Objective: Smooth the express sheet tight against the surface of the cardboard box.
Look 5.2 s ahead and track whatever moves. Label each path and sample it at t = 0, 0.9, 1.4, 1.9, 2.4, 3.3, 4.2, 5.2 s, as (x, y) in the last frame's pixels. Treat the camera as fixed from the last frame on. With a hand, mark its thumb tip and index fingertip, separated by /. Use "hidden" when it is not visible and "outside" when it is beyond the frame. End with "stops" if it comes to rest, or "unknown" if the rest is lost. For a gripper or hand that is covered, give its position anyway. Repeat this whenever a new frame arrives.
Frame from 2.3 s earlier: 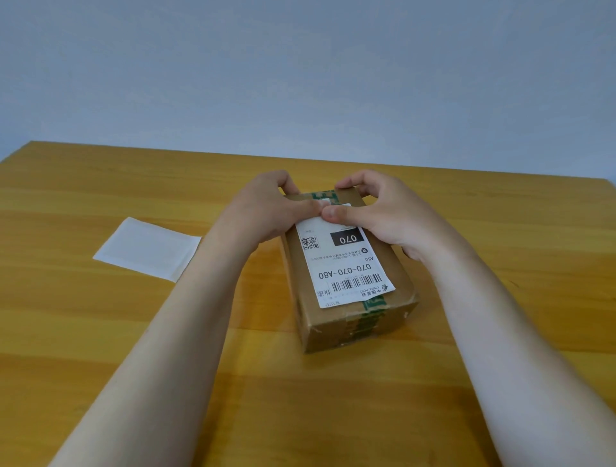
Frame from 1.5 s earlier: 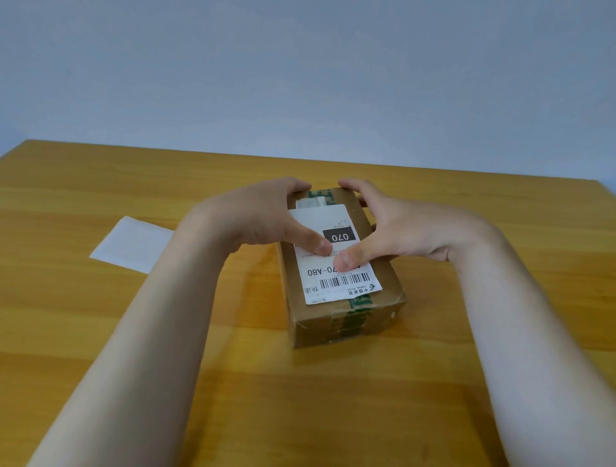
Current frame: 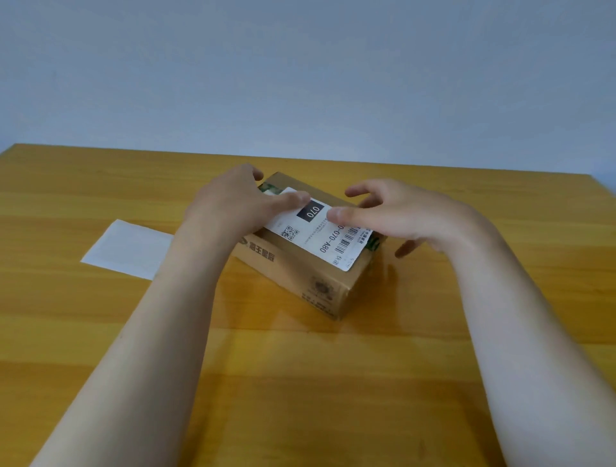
cardboard box with shipping label: (308, 243) (318, 252) (326, 241) (323, 237) (325, 240) (312, 247) (312, 272) (321, 271)
left hand: (309, 189)/(265, 172) (315, 196)/(287, 183) (297, 185)/(290, 190) (319, 202)/(292, 187) (318, 202)/(289, 192) (307, 190)/(276, 198) (324, 205)/(275, 228) (302, 202)/(289, 198)
right hand: (322, 211)/(340, 192) (316, 200)/(354, 219) (326, 192)/(345, 185) (318, 207)/(348, 164) (319, 205)/(351, 178) (326, 194)/(338, 167) (312, 206)/(329, 206) (322, 193)/(348, 168)

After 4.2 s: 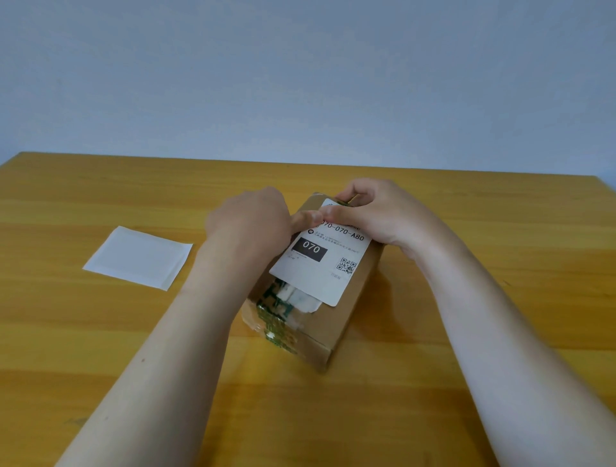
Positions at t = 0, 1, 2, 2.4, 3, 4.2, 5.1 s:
cardboard box with shipping label: (314, 277) (322, 276) (327, 258) (329, 267) (334, 238) stops
left hand: (325, 210)/(276, 234) (303, 207)/(290, 203) (316, 200)/(284, 204) (307, 188)/(279, 209) (313, 176)/(293, 160) (325, 233)/(302, 173) (333, 200)/(334, 200)
right hand: (313, 211)/(330, 211) (322, 198)/(349, 172) (319, 202)/(339, 187) (330, 189)/(342, 198) (338, 184)/(349, 162) (346, 247)/(343, 168) (333, 201)/(333, 198)

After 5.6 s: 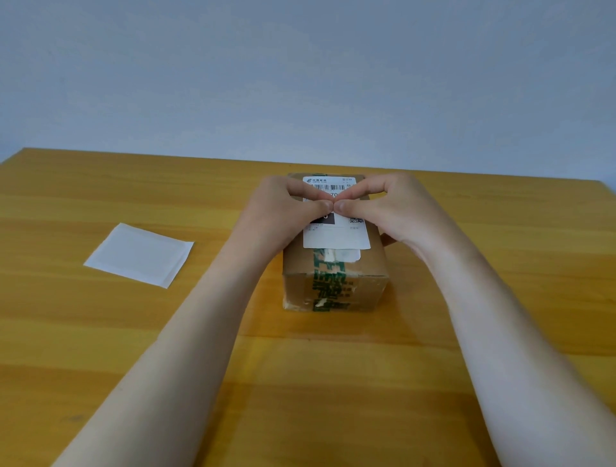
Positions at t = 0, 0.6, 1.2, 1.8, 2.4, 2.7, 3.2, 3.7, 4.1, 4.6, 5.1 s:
cardboard box with shipping label: (334, 243) (333, 243) (333, 243) (334, 244) (332, 250) (331, 250) (332, 260) (335, 267) (325, 230) (321, 236) (327, 238)
left hand: (332, 199)/(335, 200) (342, 221)/(335, 184) (333, 233)/(319, 172) (333, 250)/(312, 174) (334, 209)/(295, 173) (329, 206)/(295, 176) (317, 192)/(286, 188) (302, 184)/(288, 195) (313, 176)/(297, 148) (323, 196)/(288, 187) (327, 194)/(285, 197)
right hand: (332, 202)/(333, 201) (333, 227)/(333, 181) (335, 232)/(338, 175) (352, 255)/(343, 176) (335, 209)/(347, 183) (333, 205)/(349, 183) (328, 201)/(347, 191) (346, 184)/(352, 199) (353, 171)/(366, 154) (325, 195)/(350, 167) (330, 193)/(348, 168)

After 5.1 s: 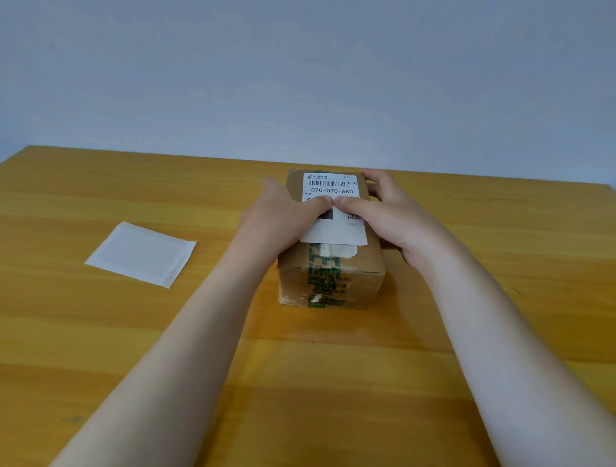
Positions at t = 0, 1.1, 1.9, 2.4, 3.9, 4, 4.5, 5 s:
cardboard box with shipping label: (331, 239) (333, 242) (338, 246) (341, 247) (333, 240) (332, 240) (333, 241) (337, 242)
left hand: (332, 194)/(289, 198) (329, 229)/(319, 213) (324, 261)/(320, 215) (340, 211)/(299, 188) (339, 200)/(341, 199) (338, 201)/(339, 201) (340, 228)/(334, 181) (329, 249)/(321, 172)
right hand: (335, 194)/(354, 169) (339, 235)/(343, 180) (366, 260)/(342, 183) (333, 212)/(357, 178) (340, 201)/(341, 199) (338, 203)/(339, 202) (341, 236)/(329, 185) (354, 258)/(347, 176)

